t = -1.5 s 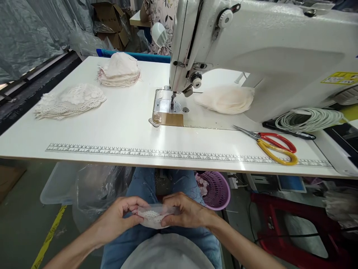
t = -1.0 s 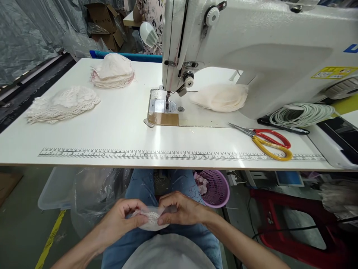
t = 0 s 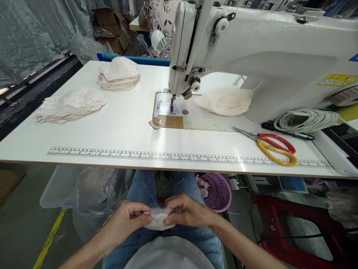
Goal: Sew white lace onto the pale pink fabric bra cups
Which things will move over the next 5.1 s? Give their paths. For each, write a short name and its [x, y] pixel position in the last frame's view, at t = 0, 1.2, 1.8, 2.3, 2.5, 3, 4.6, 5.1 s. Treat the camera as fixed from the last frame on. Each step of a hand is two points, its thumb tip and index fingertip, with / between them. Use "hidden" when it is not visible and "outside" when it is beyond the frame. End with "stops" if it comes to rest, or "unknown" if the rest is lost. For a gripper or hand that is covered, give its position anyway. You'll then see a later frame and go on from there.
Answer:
white lace bra cup piece: [158, 219] [156, 224] [154, 224] [157, 227] [158, 226] [157, 219] hidden [106, 131]
white lace bra cup piece: hidden hidden hidden hidden hidden hidden [161, 213] [176, 226]
left hand: [155, 216]/[156, 220] [154, 222]/[154, 230] [153, 224]/[155, 227] [157, 221]/[144, 236] [156, 220]/[148, 234] [153, 218]/[154, 211] unknown
right hand: [165, 225]/[166, 223] [163, 227]/[166, 225] [161, 231]/[164, 226] [163, 231]/[165, 229] [164, 230]/[165, 227] [167, 221]/[164, 211] [176, 219]/[171, 216] [179, 228]/[175, 222]

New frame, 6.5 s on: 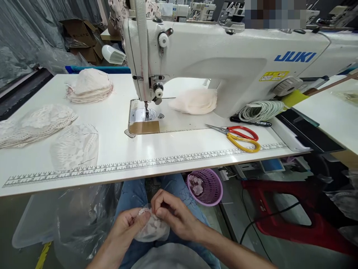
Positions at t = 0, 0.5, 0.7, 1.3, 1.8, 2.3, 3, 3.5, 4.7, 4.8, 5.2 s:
white lace bra cup piece: [151, 226] [167, 228] [158, 213] [158, 217] [161, 223] [160, 218] [157, 227] stops
left hand: [152, 211]/[157, 220] [173, 215]/[163, 231] [159, 202]/[157, 214] [158, 209]/[158, 222] [160, 214]/[161, 222] [156, 237]/[167, 229] [162, 215]/[158, 227] [155, 216]/[157, 228] [154, 216]/[147, 240] [154, 218]/[149, 240] [161, 227]/[151, 241]
right hand: [158, 208]/[158, 216] [179, 220]/[169, 225] [198, 207]/[185, 204] [163, 222]/[164, 211] [171, 220]/[169, 220] [166, 223]/[165, 222] [162, 240]/[163, 225] [165, 226]/[167, 227] [170, 236]/[163, 227] stops

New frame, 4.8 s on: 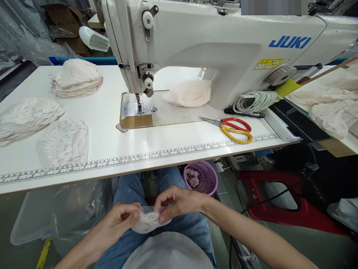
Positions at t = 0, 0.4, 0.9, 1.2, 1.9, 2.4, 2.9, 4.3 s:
white lace bra cup piece: [149, 221] [150, 221] [148, 220] [147, 220] [165, 248] [145, 199] [122, 137] [132, 113]
left hand: [147, 211]/[143, 231] [154, 218]/[145, 232] [153, 220]/[145, 232] [152, 218]/[147, 224] [164, 245]/[149, 258] [149, 190]/[143, 196] [132, 111]/[130, 115] unknown
right hand: [161, 226]/[156, 219] [162, 225]/[156, 219] [160, 228]/[158, 222] [160, 227]/[157, 222] [166, 226]/[151, 211] [155, 187]/[149, 196] [139, 127]/[140, 133] [143, 113]/[142, 113]

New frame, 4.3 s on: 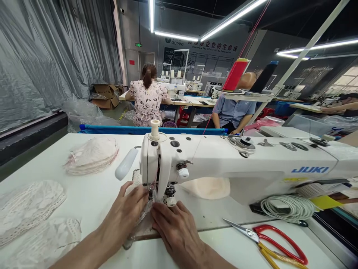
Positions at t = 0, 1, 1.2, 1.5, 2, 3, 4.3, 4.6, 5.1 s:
white lace bra cup piece: [48, 243] [48, 243] [48, 243] [48, 243] [48, 243] [48, 243] outside outside outside
white lace bra cup piece: [140, 217] [133, 210] [132, 232] outside hidden outside [202, 250] stops
right hand: [154, 219]/[152, 214] [155, 220]/[157, 219] [157, 221]/[156, 216] outside/[140, 258] unknown

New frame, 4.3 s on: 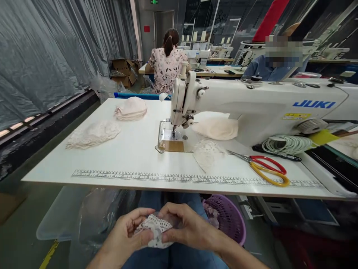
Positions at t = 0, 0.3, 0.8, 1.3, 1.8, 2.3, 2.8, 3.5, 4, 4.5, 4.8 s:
white lace bra cup piece: [155, 230] [157, 238] [164, 255] outside [166, 256] [165, 242] [164, 240] [169, 240] [167, 227] [150, 207] [152, 167]
left hand: [154, 231]/[156, 213] [162, 236]/[161, 230] [165, 245]/[161, 256] outside [173, 242]/[166, 255] [171, 233]/[170, 239] [169, 230]/[167, 243] [170, 228]/[169, 237] [168, 222]/[168, 227] [155, 194]/[151, 204] [170, 143]/[165, 149]
right hand: [159, 248]/[159, 224] [159, 234]/[163, 236] [165, 222]/[169, 231] [183, 247]/[180, 256] [179, 253]/[174, 236] [173, 241]/[175, 245] [169, 235]/[173, 241] [177, 241]/[179, 243] [169, 224]/[176, 229] [155, 211]/[169, 213] [174, 160]/[185, 167]

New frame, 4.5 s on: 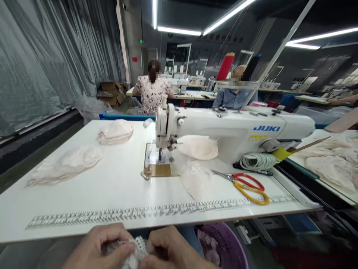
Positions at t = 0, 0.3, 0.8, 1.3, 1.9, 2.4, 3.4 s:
white lace bra cup piece: [133, 253] [138, 192] [147, 175] [153, 171] [151, 159] [150, 153] [151, 160]
left hand: [137, 236]/[133, 251] [155, 168]/[150, 175] [159, 162]/[160, 165] [151, 166]/[159, 169] [151, 159]/[155, 161] [157, 163]/[160, 168] [155, 147]/[154, 150]
right hand: [137, 263]/[155, 260] [160, 186]/[171, 194] [167, 170]/[163, 170] [165, 174]/[162, 171] [163, 174]/[161, 164] [163, 171]/[162, 165] [167, 170]/[162, 166]

